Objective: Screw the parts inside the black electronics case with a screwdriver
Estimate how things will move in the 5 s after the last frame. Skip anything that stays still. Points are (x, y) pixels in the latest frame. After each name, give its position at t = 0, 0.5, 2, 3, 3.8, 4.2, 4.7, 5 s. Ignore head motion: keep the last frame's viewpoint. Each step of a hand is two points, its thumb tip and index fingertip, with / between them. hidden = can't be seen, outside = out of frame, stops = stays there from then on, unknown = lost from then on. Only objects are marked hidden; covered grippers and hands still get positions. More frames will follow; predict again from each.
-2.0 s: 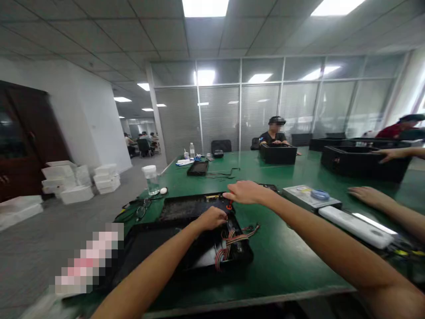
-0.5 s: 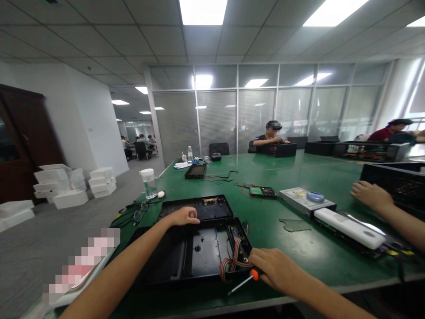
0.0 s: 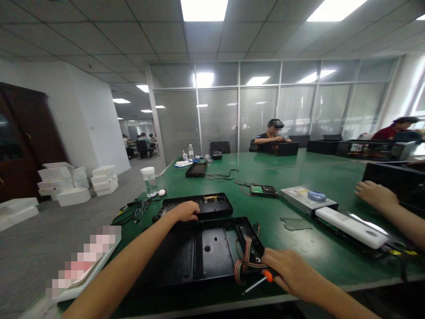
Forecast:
orange-handled screwdriver: (267, 276) hidden (241, 211) (241, 209) (241, 208) (238, 198) (237, 211) (236, 212)
black case with ribbon cables: (198, 254) hidden (179, 215) stops
black case cover with gold strip: (197, 207) (190, 221) (185, 252) stops
left hand: (197, 220)/(196, 217) (193, 249)/(190, 251) (224, 231)/(226, 231) (225, 227)/(225, 229) (225, 228)/(224, 232) (223, 227)/(226, 229) (225, 227)/(226, 224) (225, 227)/(227, 224)
right hand: (276, 274)/(267, 272) (232, 218)/(227, 216) (241, 214)/(241, 216) (242, 212)/(242, 214) (242, 211)/(242, 208) (248, 195)/(246, 197) (243, 199)/(244, 205) (243, 201)/(244, 206)

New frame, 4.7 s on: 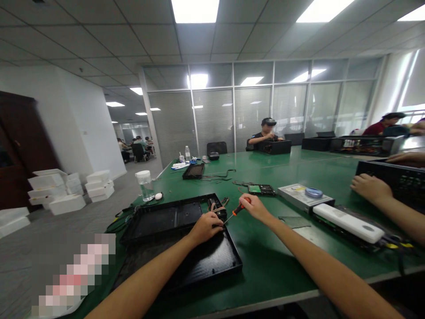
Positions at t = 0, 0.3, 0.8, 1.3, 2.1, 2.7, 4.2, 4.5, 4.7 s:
orange-handled screwdriver: (234, 213) (234, 214) (231, 214) (223, 210) (242, 198) (255, 201) (251, 210) (244, 208) (238, 218)
black case with ribbon cables: (175, 219) (175, 219) (175, 219) (175, 219) (175, 219) (175, 219) (181, 264) (182, 258) (182, 258)
left hand: (223, 230)/(224, 226) (223, 229)/(224, 227) (222, 230)/(224, 227) (222, 231)/(223, 225) (221, 229)/(224, 225) (218, 227)/(217, 224) (184, 301)/(185, 295) unknown
right hand: (241, 200)/(242, 206) (240, 202)/(242, 207) (236, 202)/(240, 208) (219, 206)/(221, 202) (253, 192)/(252, 198) (240, 205)/(243, 205) (254, 206)/(249, 201) (242, 211)/(246, 217) (240, 222)/(242, 224)

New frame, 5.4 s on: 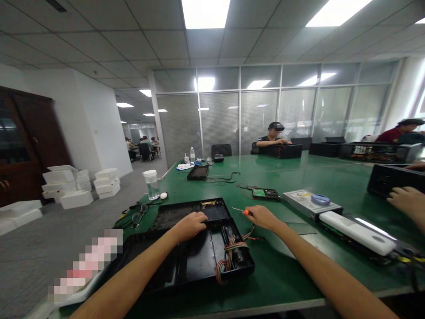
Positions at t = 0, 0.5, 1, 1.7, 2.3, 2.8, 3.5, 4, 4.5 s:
orange-handled screwdriver: (246, 212) (241, 217) (245, 213) (248, 215) (243, 215) (229, 215) (230, 212) (242, 213) (246, 194)
left hand: (204, 228)/(204, 231) (222, 224)/(225, 222) (228, 227)/(229, 229) (227, 229)/(229, 229) (227, 229)/(229, 229) (225, 230)/(227, 230) (225, 230)/(227, 230) (224, 230)/(227, 229) (212, 230)/(213, 231)
right hand: (246, 215)/(248, 218) (239, 220)/(243, 225) (245, 217)/(248, 221) (253, 202)/(256, 207) (250, 205)/(250, 210) (227, 204)/(231, 202) (223, 201)/(232, 198) (249, 198)/(249, 206) (244, 208)/(247, 207)

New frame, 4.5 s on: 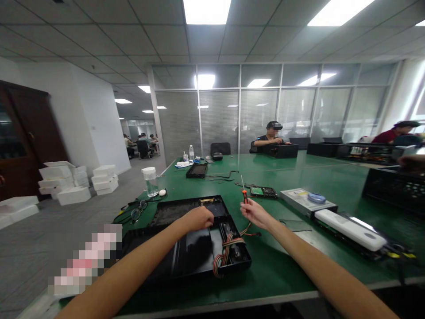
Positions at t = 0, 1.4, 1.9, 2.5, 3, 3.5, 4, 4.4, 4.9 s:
orange-handled screwdriver: (244, 191) (237, 205) (248, 206) (239, 211) stops
black case with ribbon cables: (182, 253) (182, 253) (182, 253) (182, 253) (182, 253) (182, 253) (182, 253) (182, 253) (182, 212)
black case cover with gold strip: (189, 212) (189, 219) (186, 249) stops
left hand: (211, 226)/(211, 227) (188, 245)/(188, 244) (197, 258)/(193, 253) (221, 231)/(220, 231) (223, 234)/(223, 234) (220, 232)/(221, 231) (219, 229)/(218, 232) (222, 233)/(222, 235) (226, 226)/(224, 228)
right hand: (242, 205)/(245, 204) (228, 222)/(225, 221) (245, 210)/(247, 212) (236, 215)/(243, 221) stops

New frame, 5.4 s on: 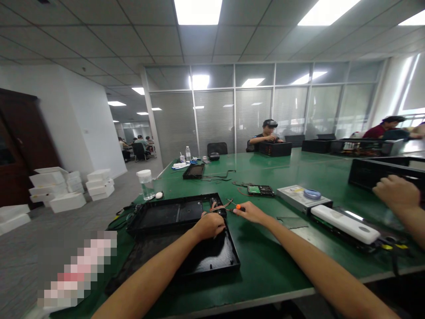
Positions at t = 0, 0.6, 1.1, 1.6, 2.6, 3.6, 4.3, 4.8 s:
orange-handled screwdriver: (238, 206) (235, 197) (238, 212) (237, 213) (224, 214) (244, 188) (232, 280) (236, 261)
left hand: (225, 228)/(224, 229) (224, 229)/(225, 232) (224, 230)/(225, 227) (225, 229)/(225, 227) (225, 230)/(224, 225) (225, 232)/(225, 233) (193, 219)/(196, 209) (191, 218)/(192, 214)
right hand: (235, 212)/(241, 217) (243, 206)/(241, 202) (243, 204)/(244, 208) (242, 205)/(242, 208) (216, 203)/(224, 199) (257, 188)/(253, 193) (244, 279)/(234, 267) (245, 262)/(244, 258)

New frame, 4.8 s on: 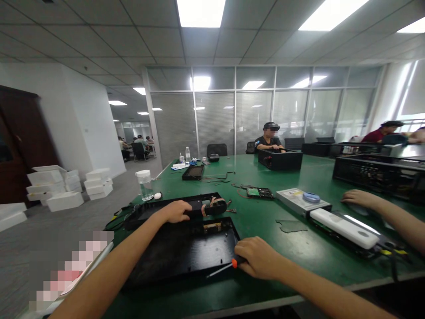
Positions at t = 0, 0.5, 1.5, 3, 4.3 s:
orange-handled screwdriver: (234, 263) (233, 242) (232, 213) stops
black case with ribbon cables: (177, 211) (178, 234) (178, 253) stops
black case cover with gold strip: (183, 251) (196, 200) (193, 211) stops
left hand: (189, 219)/(190, 215) (192, 258)/(194, 255) (193, 225)/(195, 218) (221, 224)/(223, 226) (220, 226)/(222, 226)
right hand: (243, 265)/(242, 261) (231, 221)/(227, 215) (230, 218)/(235, 222) (233, 211)/(236, 215) (241, 200)/(242, 207)

